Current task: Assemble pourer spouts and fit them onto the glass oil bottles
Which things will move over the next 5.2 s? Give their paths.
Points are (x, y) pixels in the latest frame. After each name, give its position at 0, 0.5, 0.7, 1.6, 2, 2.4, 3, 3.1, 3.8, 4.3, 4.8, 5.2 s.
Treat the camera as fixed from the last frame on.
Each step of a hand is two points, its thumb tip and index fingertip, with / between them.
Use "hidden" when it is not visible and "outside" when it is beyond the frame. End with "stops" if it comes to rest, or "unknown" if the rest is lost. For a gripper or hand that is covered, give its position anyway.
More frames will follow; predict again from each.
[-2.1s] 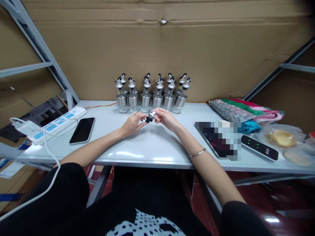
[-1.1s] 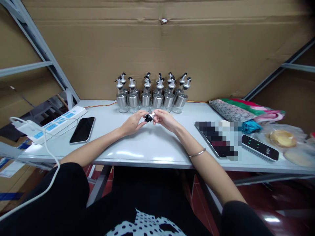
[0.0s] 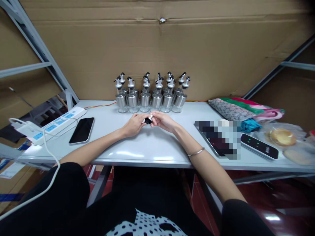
silver and black pourer spout: (148, 120) (147, 117) (146, 116) (145, 119) (144, 122) (145, 122) (144, 118) (141, 118) (142, 120) (143, 120) stops
small black spout lever: hidden hidden hidden hidden (166, 120) (166, 120) (160, 117) (159, 116) (153, 114) (147, 114) stops
left hand: (145, 123)/(150, 117) (146, 121)/(149, 112) (146, 119)/(149, 112) (144, 122)/(143, 125) (142, 126)/(140, 127) (143, 124)/(141, 126) (146, 123)/(146, 116) (144, 122)/(144, 117) (143, 126)/(145, 111) (143, 127)/(147, 111) stops
right hand: (150, 113)/(152, 117) (151, 111)/(151, 113) (150, 112)/(152, 112) (147, 123)/(146, 117) (146, 125)/(146, 121) (146, 124)/(148, 119) (149, 119)/(148, 116) (157, 113)/(155, 112) (154, 117)/(156, 117) (147, 117)/(151, 116) (149, 118)/(149, 115) (148, 120)/(149, 117)

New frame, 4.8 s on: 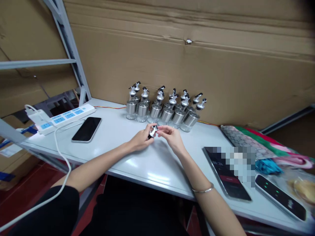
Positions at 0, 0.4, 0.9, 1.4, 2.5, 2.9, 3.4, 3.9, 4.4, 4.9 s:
silver and black pourer spout: (153, 132) (152, 132) (152, 131) (152, 132) (167, 126) (174, 126) (185, 126) (188, 123) (187, 121) (170, 123)
glass oil bottle with steel sleeve: hidden hidden hidden hidden hidden hidden (153, 82) (158, 137) (161, 144) (161, 147)
left hand: (152, 139)/(156, 125) (151, 139)/(154, 125) (151, 139)/(155, 125) (149, 138)/(155, 124) (151, 103)/(152, 93) (152, 91)/(151, 93) (159, 61)/(158, 57) (167, 114)/(164, 113) (170, 134)/(165, 121) (170, 137)/(168, 119)
right hand: (156, 132)/(157, 128) (155, 133)/(157, 130) (157, 133)/(157, 130) (156, 134)/(157, 131) (171, 121)/(163, 125) (175, 118)/(170, 124) (187, 116)/(183, 126) (197, 115)/(188, 122) (199, 112)/(185, 120) (171, 114)/(168, 110)

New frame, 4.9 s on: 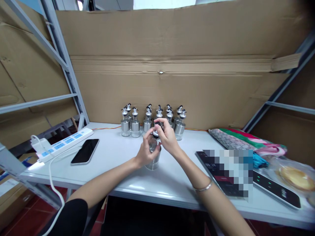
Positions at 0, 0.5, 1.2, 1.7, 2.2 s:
silver and black pourer spout: (156, 132) (156, 136) (145, 127) (134, 116) (136, 110)
glass oil bottle with steel sleeve: (153, 155) (152, 157) (144, 144) (136, 131) (136, 126)
left hand: (159, 145)/(154, 129) (159, 147)/(155, 132) (145, 136)/(142, 124) (136, 129)/(131, 119) (135, 136)/(137, 124)
right hand: (155, 125)/(153, 122) (157, 129)/(153, 127) (155, 130)/(158, 118) (162, 133)/(160, 125) (160, 138)/(155, 131)

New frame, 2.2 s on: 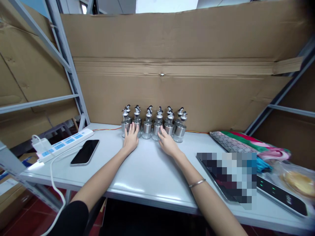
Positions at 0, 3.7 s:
left hand: (136, 138)/(138, 125) (105, 109)/(107, 109)
right hand: (160, 141)/(156, 133) (211, 116)/(209, 118)

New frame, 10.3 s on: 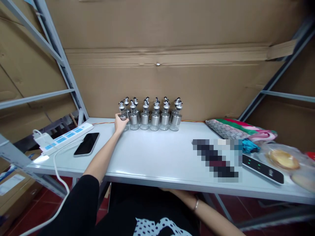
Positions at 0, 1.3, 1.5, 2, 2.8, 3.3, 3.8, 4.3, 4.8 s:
glass oil bottle with steel sleeve: (124, 120) (150, 146) (150, 149) (147, 146) (143, 139) (119, 125) (124, 122) stops
silver and black pourer spout: (122, 106) (152, 127) (154, 125) (152, 127) (173, 135) (158, 159) (157, 143) (158, 147) (157, 147)
left hand: (128, 120)/(121, 115) (155, 148)/(151, 137) (156, 150)/(154, 137) (152, 144)/(152, 133) (149, 143)/(144, 132) (123, 122)/(115, 118) (124, 128)/(120, 119) (152, 143)/(155, 131) (155, 143)/(156, 141)

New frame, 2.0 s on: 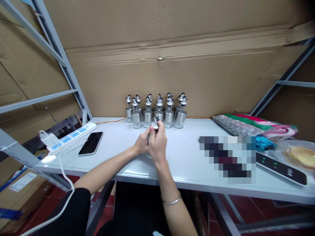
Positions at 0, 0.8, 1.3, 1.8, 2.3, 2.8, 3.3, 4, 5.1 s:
glass oil bottle with steel sleeve: (150, 144) (146, 137) (121, 123) (127, 120) stops
silver and black pourer spout: (155, 124) (178, 132) (161, 159) (161, 141) (161, 145) (160, 145) (160, 144) (157, 146) (159, 147)
left hand: (156, 142)/(156, 130) (152, 141)/(148, 130) (126, 120)/(117, 116) (127, 126)/(123, 117) (155, 141)/(158, 129) (159, 140)/(160, 139) (161, 144)/(158, 138) (157, 138)/(155, 140) (162, 146)/(161, 142)
right hand: (152, 127)/(154, 121) (174, 135)/(170, 133) (162, 159)/(156, 157) (160, 140)/(158, 141) (166, 140)/(158, 144) (163, 140)/(158, 144) (164, 140)/(160, 145) (162, 142)/(156, 143) (161, 142)/(158, 147)

